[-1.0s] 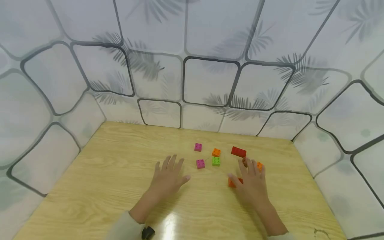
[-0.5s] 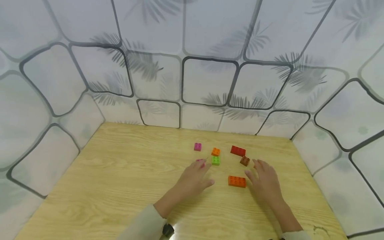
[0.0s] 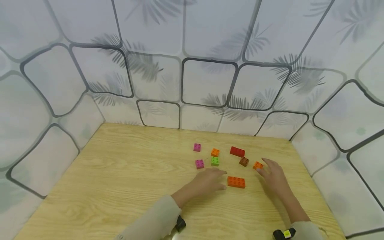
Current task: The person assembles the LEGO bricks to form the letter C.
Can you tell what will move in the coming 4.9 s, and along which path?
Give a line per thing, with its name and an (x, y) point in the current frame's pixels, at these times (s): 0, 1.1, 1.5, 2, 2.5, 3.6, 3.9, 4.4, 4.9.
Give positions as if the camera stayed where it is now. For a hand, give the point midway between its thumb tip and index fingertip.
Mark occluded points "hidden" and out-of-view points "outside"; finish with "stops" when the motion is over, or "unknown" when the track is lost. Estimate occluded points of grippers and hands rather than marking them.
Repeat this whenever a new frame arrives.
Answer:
long orange LEGO brick: (236, 182) (237, 182) (234, 183) (227, 184) (216, 186) (201, 186) stops
small orange LEGO brick: (258, 166) (256, 166) (255, 169) (249, 172) (237, 175) (220, 182) (216, 182) (212, 183) (211, 184)
left hand: (226, 179) (231, 179) (229, 181) (220, 182) (210, 183) (195, 184) stops
right hand: (259, 163) (256, 166) (255, 168) (248, 171) (237, 174) (219, 181) (216, 181) (212, 183) (211, 185)

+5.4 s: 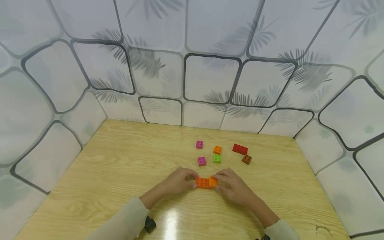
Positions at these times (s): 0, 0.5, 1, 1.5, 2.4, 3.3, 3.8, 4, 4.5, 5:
small magenta LEGO brick: (202, 161) (202, 161) (202, 161) (202, 161) (202, 161) (201, 162) (203, 165) (202, 166) (198, 174) (195, 178)
left hand: (198, 181) (198, 181) (198, 181) (199, 166) (204, 159) (202, 161) (203, 165) (203, 166) (199, 173) (196, 179)

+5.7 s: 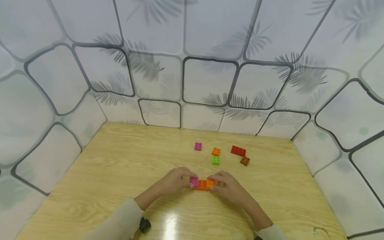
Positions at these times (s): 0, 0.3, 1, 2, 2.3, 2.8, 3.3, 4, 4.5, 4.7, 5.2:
small lime green LEGO brick: (216, 160) (216, 160) (216, 160) (216, 160) (216, 160) (216, 160) (216, 160) (215, 160) (213, 158) (212, 158) (206, 161)
left hand: (196, 182) (196, 182) (197, 172) (213, 158) (214, 157) (216, 158) (216, 159) (216, 159) (214, 158) (212, 158) (207, 160)

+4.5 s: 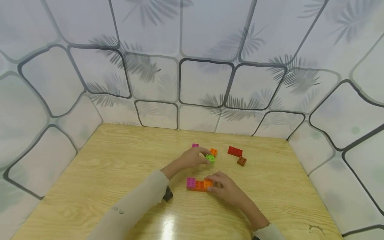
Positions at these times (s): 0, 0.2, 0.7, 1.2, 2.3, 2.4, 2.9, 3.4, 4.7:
small lime green LEGO brick: (210, 158) (209, 159) (203, 161) (196, 169) (191, 179) stops
left hand: (211, 158) (209, 159) (203, 161) (196, 168) (193, 178) (192, 179) (193, 179) (193, 179) (194, 146)

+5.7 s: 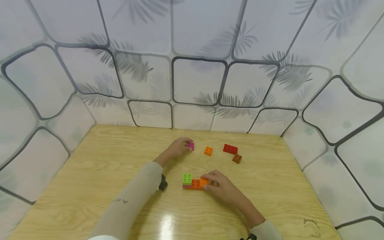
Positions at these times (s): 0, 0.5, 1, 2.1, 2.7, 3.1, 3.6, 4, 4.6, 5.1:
small magenta LEGO brick: (191, 146) (191, 147) (190, 151) (187, 162) (186, 173) (186, 176) stops
left hand: (192, 145) (192, 146) (191, 150) (189, 161) (188, 173) (189, 176) (190, 176) (190, 176) (190, 172) (195, 156)

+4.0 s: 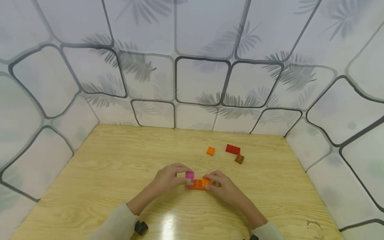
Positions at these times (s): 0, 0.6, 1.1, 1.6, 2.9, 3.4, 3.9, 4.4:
small orange LEGO brick: (211, 151) (211, 151) (211, 151) (211, 151) (212, 152) (210, 151) (208, 151) (201, 150)
left hand: (192, 176) (193, 172) (197, 156) (203, 148) (212, 151) (210, 150) (208, 149) (201, 148)

